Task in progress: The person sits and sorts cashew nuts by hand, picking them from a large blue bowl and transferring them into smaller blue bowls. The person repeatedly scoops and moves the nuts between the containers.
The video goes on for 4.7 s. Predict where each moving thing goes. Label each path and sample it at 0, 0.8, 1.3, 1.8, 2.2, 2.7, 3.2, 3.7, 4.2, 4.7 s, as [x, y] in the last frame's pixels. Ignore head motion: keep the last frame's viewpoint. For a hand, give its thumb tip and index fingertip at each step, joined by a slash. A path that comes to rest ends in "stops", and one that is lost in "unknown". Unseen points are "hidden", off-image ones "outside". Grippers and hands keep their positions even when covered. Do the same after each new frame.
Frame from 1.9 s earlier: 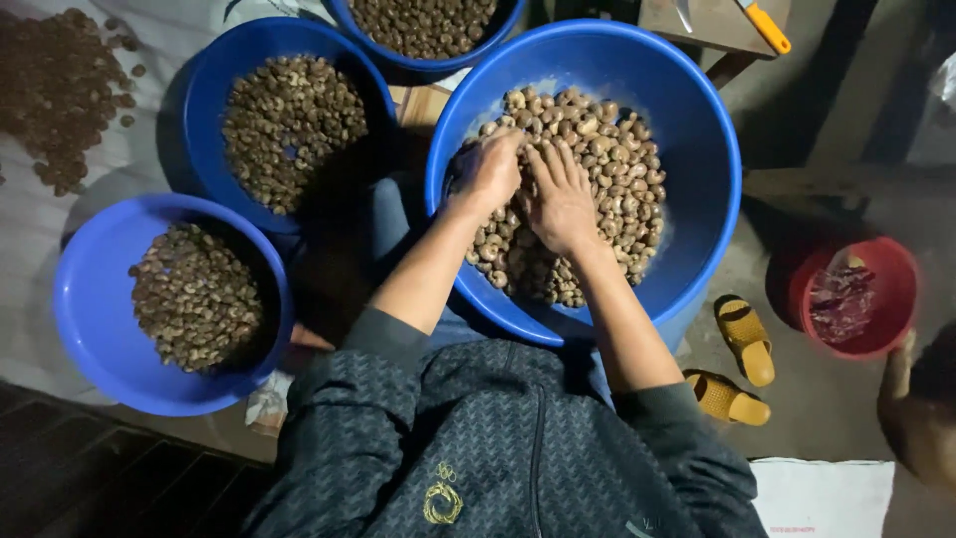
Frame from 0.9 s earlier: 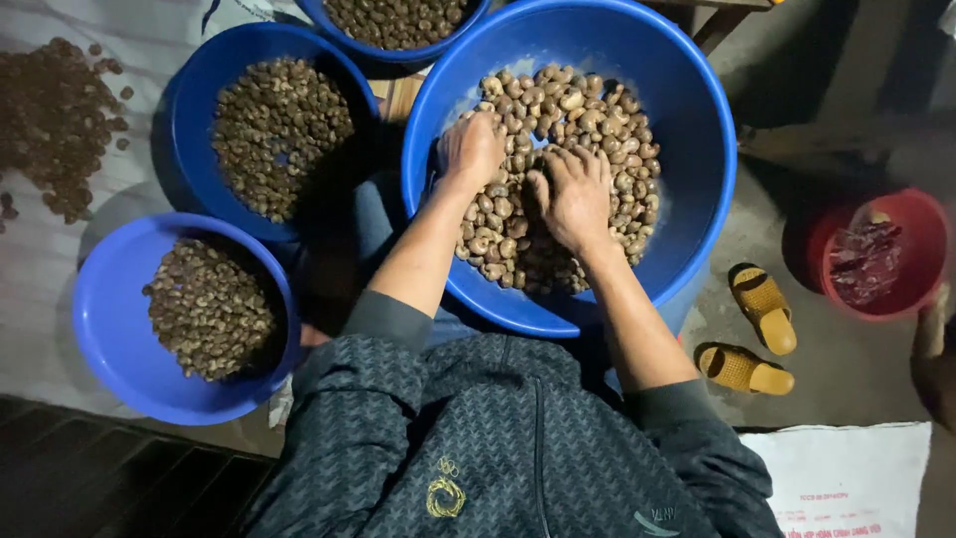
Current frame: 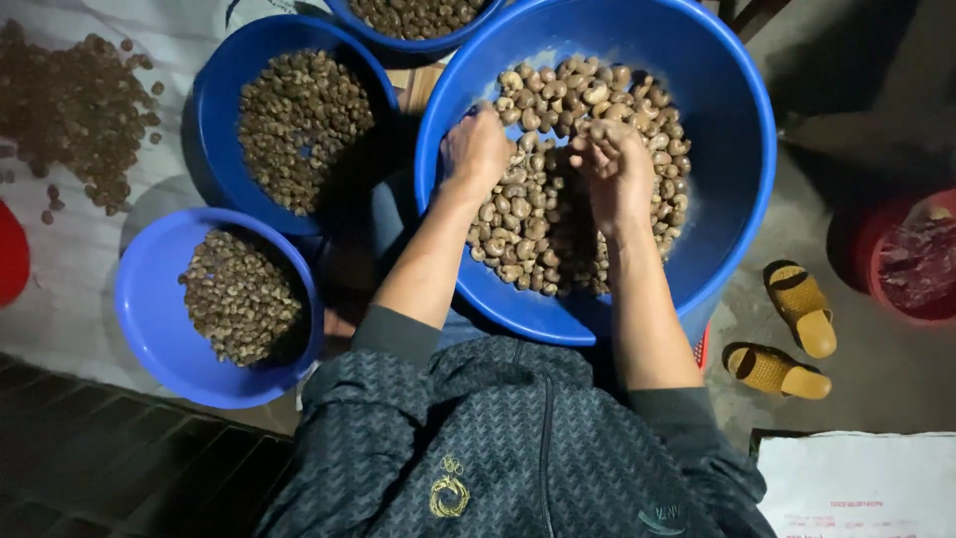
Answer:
handful of cashew nuts: hidden [518, 142] hidden hidden hidden [490, 194] [488, 193] [486, 199] [497, 192] [499, 201]
left hand: [514, 141]/[490, 122] [525, 120]/[522, 137] [506, 124]/[495, 106] [496, 112]/[502, 66] [497, 114]/[490, 99] [472, 168]/[498, 165] [472, 170]/[498, 163] [475, 159]/[493, 186] [496, 157]/[508, 160] [504, 169]/[512, 171]
right hand: [611, 127]/[601, 127] [606, 145]/[598, 144] [600, 149]/[594, 146] [598, 153]/[590, 148] [597, 150]/[589, 147] [542, 126]/[548, 88] [511, 106]/[509, 87] [588, 101]/[584, 100] [540, 132]/[538, 129] [530, 129]/[531, 118]

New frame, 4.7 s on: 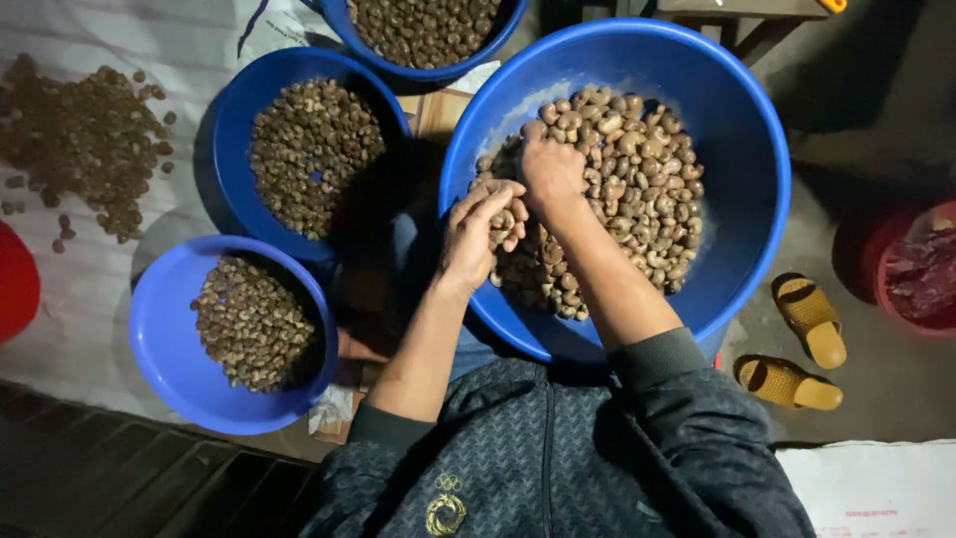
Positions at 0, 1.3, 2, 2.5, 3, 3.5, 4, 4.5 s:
handful of cashew nuts: [505, 220] [496, 209] [549, 245] [740, 295] [768, 364] [733, 364] [728, 375] hidden
left hand: [509, 189]/[517, 191] [477, 174]/[500, 189] [548, 231]/[558, 226] [529, 215]/[538, 207] [523, 203]/[552, 175] [560, 210]/[555, 180] [553, 203]/[543, 197] [489, 165]/[492, 143]
right hand: [536, 149]/[537, 139] [527, 144]/[530, 139] [544, 212]/[528, 221] [764, 269]/[735, 270] [797, 351]/[779, 344] [740, 346]/[734, 347] [763, 337]/[785, 325] [572, 234]/[565, 218]

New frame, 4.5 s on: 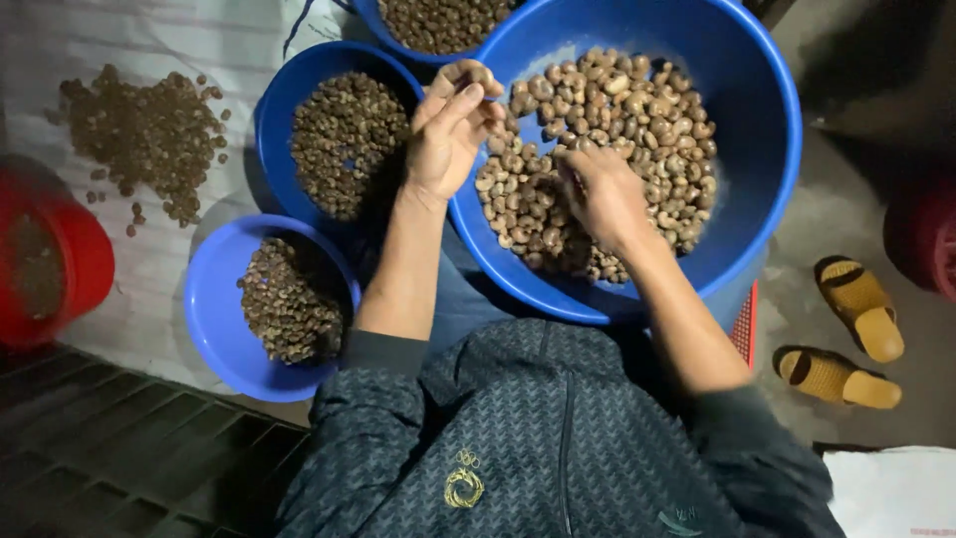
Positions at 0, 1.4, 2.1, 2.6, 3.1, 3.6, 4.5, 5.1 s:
handful of cashew nuts: hidden hidden hidden hidden [530, 157] hidden hidden [526, 118]
left hand: [476, 94]/[479, 71] [528, 115]/[530, 92] [503, 131]/[506, 114] [501, 149]/[498, 154] [550, 130]/[549, 134] [540, 154]/[546, 154] [554, 158]/[557, 150] [506, 96]/[541, 89]
right hand: [575, 180]/[566, 163] [689, 143]/[662, 144] [672, 146]/[657, 147] [671, 148]/[658, 148] [611, 165]/[605, 148] [580, 191]/[573, 163] [574, 190]/[580, 187] [572, 181]/[570, 170]

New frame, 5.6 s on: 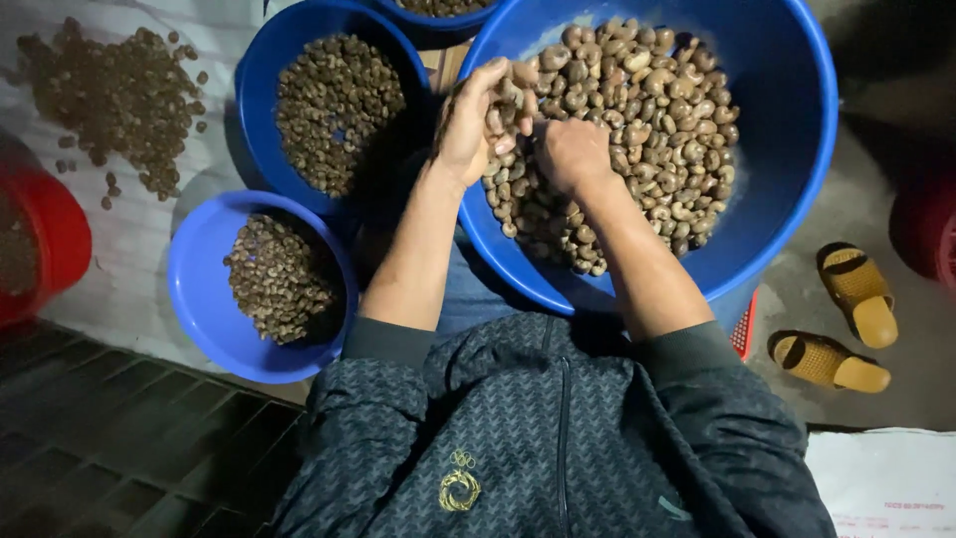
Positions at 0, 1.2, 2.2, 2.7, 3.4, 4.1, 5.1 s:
left hand: [496, 63]/[529, 77] [534, 126]/[521, 119] [552, 135]/[555, 130] [542, 142]/[538, 151] [540, 129]/[543, 118] [542, 138]/[548, 142] [508, 75]/[524, 72]
right hand: [554, 148]/[564, 156] [590, 145]/[586, 139] [689, 121]/[681, 107] [665, 132]/[659, 126] [608, 160]/[604, 153] [574, 184]/[573, 176] [557, 191]/[553, 172]

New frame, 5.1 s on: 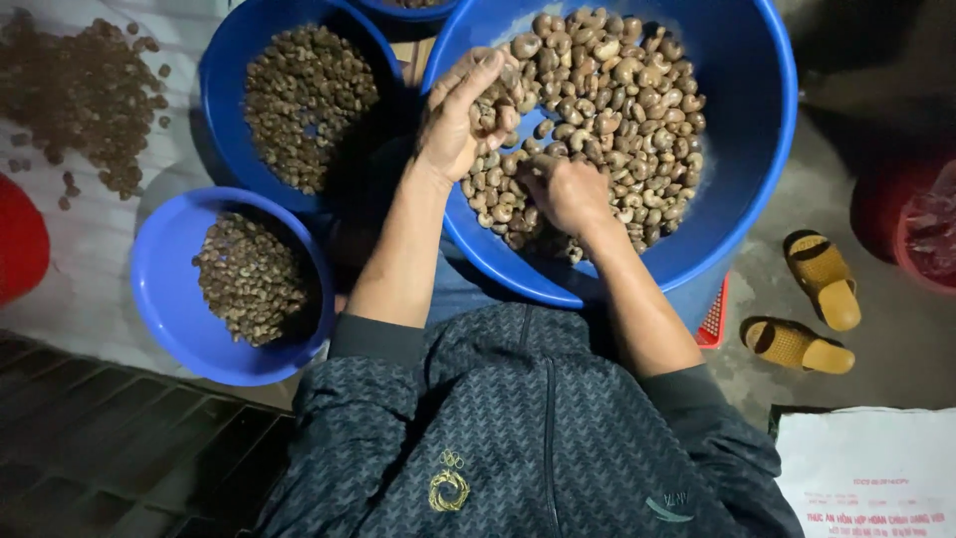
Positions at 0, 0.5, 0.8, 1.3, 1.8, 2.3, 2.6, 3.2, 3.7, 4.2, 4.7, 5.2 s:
handful of cashew nuts: [497, 105] [491, 108] [476, 116] [485, 122] [498, 120] [520, 132] [532, 139] [554, 152] [553, 147] [748, 191] [745, 298] [732, 311]
left hand: [492, 63]/[508, 61] [486, 76]/[497, 67] [474, 85]/[480, 75] [502, 93]/[509, 80] [520, 133]/[510, 132] [494, 156]/[492, 163] [490, 155]/[489, 162] [554, 143]/[555, 130] [553, 145]/[563, 118] [484, 152]/[486, 127] [520, 140]/[527, 130] [527, 142]/[524, 121]
right hand: [539, 182]/[535, 163] [504, 185]/[501, 158] [533, 127]/[531, 124] [589, 89]/[580, 122] [539, 137]/[542, 110] [651, 99]/[634, 116] [682, 93]/[641, 97] [566, 113]/[539, 124] [555, 101]/[537, 116] [804, 161]/[767, 151] [780, 277]/[761, 288] [761, 290]/[744, 293]

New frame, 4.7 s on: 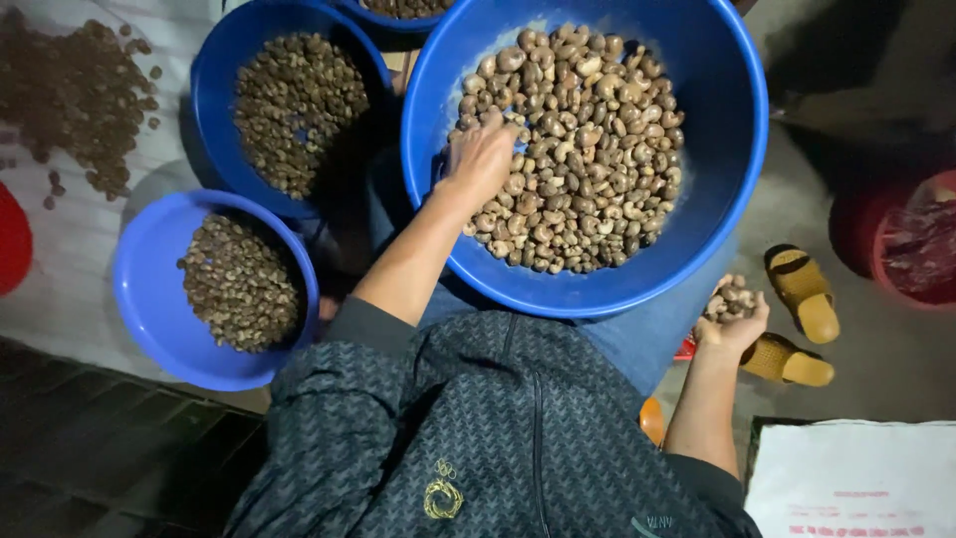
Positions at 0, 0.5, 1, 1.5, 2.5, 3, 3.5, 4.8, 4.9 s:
handful of cashew nuts: [730, 303] [718, 316] [696, 315] hidden hidden hidden hidden hidden hidden
left hand: [508, 149]/[515, 139] [515, 150]/[512, 129] [518, 153]/[519, 138] [499, 106]/[502, 99] [485, 148]/[478, 148] [478, 120]/[487, 110] [464, 153]/[463, 150] [495, 98]/[494, 116] [508, 91]/[508, 108]
right hand: [763, 283]/[745, 294] [745, 295]/[729, 299] [711, 291]/[701, 297] [758, 227]/[775, 200] [492, 232]/[488, 193] [498, 225]/[491, 194] [497, 225]/[487, 190] [498, 220]/[498, 191] [498, 218]/[499, 191]

